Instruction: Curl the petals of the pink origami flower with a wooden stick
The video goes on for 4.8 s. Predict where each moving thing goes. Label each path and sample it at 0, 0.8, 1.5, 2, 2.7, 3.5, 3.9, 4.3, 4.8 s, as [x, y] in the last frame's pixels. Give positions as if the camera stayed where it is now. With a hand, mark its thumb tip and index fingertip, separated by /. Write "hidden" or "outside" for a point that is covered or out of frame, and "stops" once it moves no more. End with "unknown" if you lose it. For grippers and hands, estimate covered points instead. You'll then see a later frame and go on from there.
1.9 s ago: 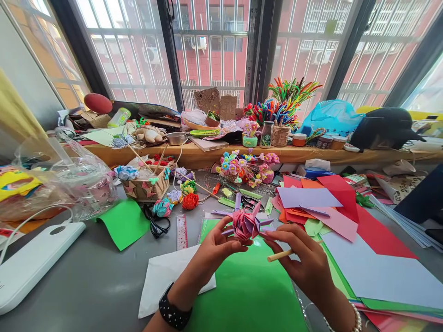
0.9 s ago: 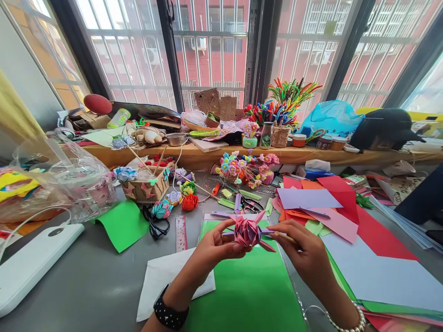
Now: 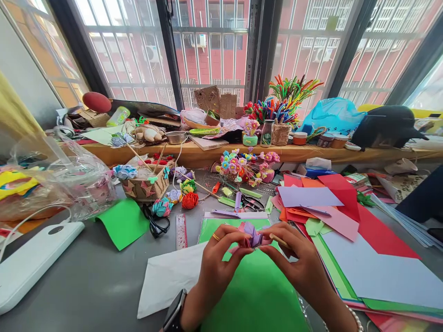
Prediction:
pink and purple origami flower: [249, 236] [258, 236] [255, 268] [257, 266] [255, 291] [257, 295] [255, 289] [256, 284] [255, 278]
wooden stick: [282, 243] [284, 250] [285, 262] [287, 267] [284, 276] [273, 261] [276, 261] [273, 260] [270, 254]
left hand: [250, 246]/[251, 240] [255, 255]/[258, 249] [254, 257]/[250, 253] [254, 258]/[253, 256] [254, 272]/[256, 280] [259, 277]/[254, 264] [257, 272]/[252, 261] [256, 268]/[253, 258] [253, 262]/[252, 255]
right hand: [263, 244]/[259, 238] [260, 244]/[266, 249] [264, 258]/[250, 255] [262, 259]/[255, 253] [257, 274]/[261, 277] [253, 264]/[261, 263] [258, 267]/[260, 261] [260, 265]/[262, 260] [259, 261]/[259, 256]

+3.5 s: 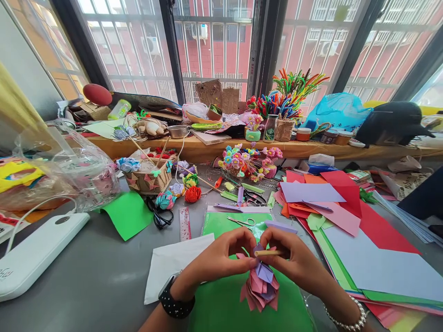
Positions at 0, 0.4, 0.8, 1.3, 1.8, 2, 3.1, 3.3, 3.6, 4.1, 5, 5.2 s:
pink and purple origami flower: [260, 284] [259, 279] [259, 274] [258, 268] [258, 272] [257, 271] [258, 265] [259, 264] [259, 265] [257, 268] [266, 230] [265, 228]
wooden stick: [276, 253] [279, 253] [276, 252] [272, 246] [273, 247] [271, 248] [271, 241] [273, 237] [274, 240] [273, 242] [289, 246] [289, 244]
left hand: [263, 267]/[257, 255] [261, 263]/[255, 252] [260, 259]/[256, 250] [256, 253]/[255, 247] [259, 255]/[256, 249] [257, 253]/[254, 250] [253, 251]/[252, 248] [254, 250]/[255, 249] [254, 253]/[255, 251] [251, 255]/[256, 254] [259, 241]/[264, 234] [259, 239]/[264, 231]
right hand: [256, 255]/[264, 254] [261, 258]/[263, 253] [263, 257]/[265, 251] [261, 252]/[262, 248] [263, 253]/[263, 251] [263, 253]/[263, 251] [261, 246]/[260, 248] [264, 246]/[261, 247] [266, 250]/[264, 254] [264, 250]/[264, 254] [273, 235]/[265, 233] [272, 235]/[265, 234]

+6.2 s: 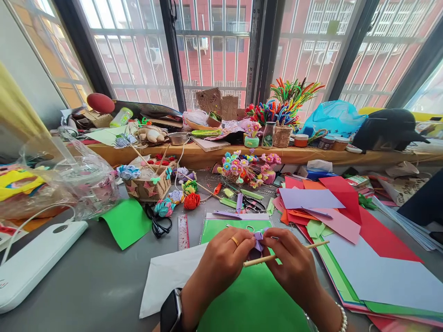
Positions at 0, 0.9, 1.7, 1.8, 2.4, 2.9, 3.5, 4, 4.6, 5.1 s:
pink and purple origami flower: [258, 243] [255, 250] [254, 255] [253, 255] [249, 256] [250, 263] [248, 264] [248, 261] [247, 260] [248, 254]
wooden stick: [284, 254] [283, 256] [280, 256] [281, 255] [282, 257] [283, 260] [284, 262] [284, 269] [283, 268] [283, 262]
left hand: [252, 247]/[256, 246] [253, 251]/[254, 246] [251, 248]/[252, 252] [250, 247]/[250, 252] [245, 238]/[250, 238] [246, 237]/[248, 245] [252, 244]/[250, 245] [252, 242]/[245, 245] [250, 238]/[245, 244] [250, 238]/[243, 243]
right hand: [268, 244]/[260, 246] [264, 248]/[259, 248] [261, 247]/[257, 251] [260, 248]/[258, 251] [263, 248]/[255, 247] [266, 248]/[253, 247] [263, 250]/[257, 250] [262, 254]/[257, 261] [262, 252]/[258, 256] [262, 251]/[256, 251]

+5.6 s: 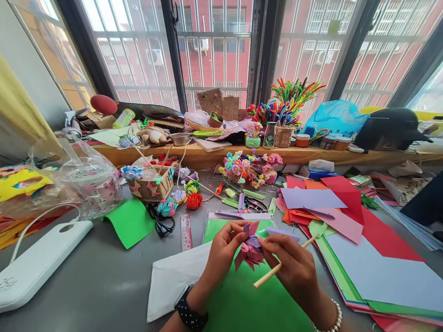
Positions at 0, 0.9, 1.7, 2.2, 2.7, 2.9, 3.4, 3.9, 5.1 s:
pink and purple origami flower: [250, 248] [256, 241] [258, 224] [259, 227] [259, 229] [260, 229] [256, 232] stops
wooden stick: [286, 261] [286, 242] [292, 255] [287, 252] [287, 255] [288, 254] [284, 254] [282, 255] [286, 249]
left hand: [248, 231]/[243, 238] [246, 246]/[256, 248] [259, 242]/[249, 228] [258, 247]/[252, 229] [259, 246]/[251, 216] [259, 245]/[254, 218] [261, 250]/[243, 211] [263, 250]/[255, 220] [259, 249]/[255, 224]

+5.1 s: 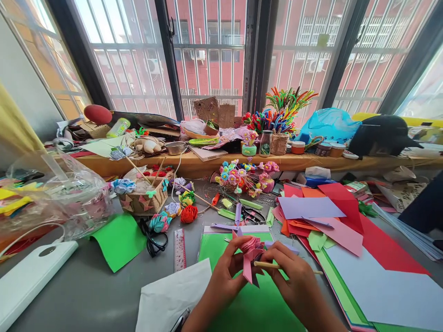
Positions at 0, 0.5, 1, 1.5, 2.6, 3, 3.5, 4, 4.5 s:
pink and purple origami flower: [252, 253] [252, 249] [252, 250] [252, 250] [254, 250] [253, 251] [253, 251] [252, 249] [257, 245]
wooden stick: [286, 268] [289, 265] [289, 267] [281, 264] [296, 266] [294, 266] [288, 266] [284, 262] [287, 260]
left hand: [257, 270]/[252, 241] [256, 264]/[249, 236] [255, 261]/[248, 234] [258, 263]/[251, 237] [251, 264]/[253, 262] [250, 264]/[253, 264] [250, 264]/[251, 265] [250, 265]/[248, 238] [245, 260]/[248, 248]
right hand: [266, 260]/[261, 266] [269, 253]/[262, 271] [260, 258]/[254, 261] [258, 258]/[261, 265] [256, 260]/[256, 265] [254, 260]/[254, 266] [258, 261]/[255, 267] [258, 260]/[255, 264] [261, 255]/[258, 261]

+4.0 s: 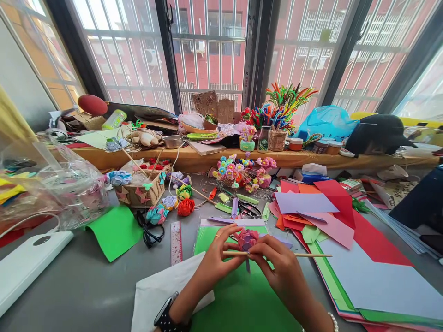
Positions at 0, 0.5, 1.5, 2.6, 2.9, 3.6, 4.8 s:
wooden stick: [278, 255] [281, 253] [276, 256] [281, 263] [279, 262] [278, 258] [270, 263]
left hand: [245, 257]/[244, 231] [240, 252]/[243, 241] [240, 254]/[250, 253] [245, 261]/[253, 257] [244, 260]/[252, 257] [250, 260]/[232, 219] [248, 270]/[248, 226]
right hand: [253, 252]/[250, 256] [256, 248]/[253, 253] [250, 251]/[252, 259] [252, 257]/[251, 264] [253, 257]/[252, 264] [256, 253]/[253, 255] [258, 262]/[254, 265]

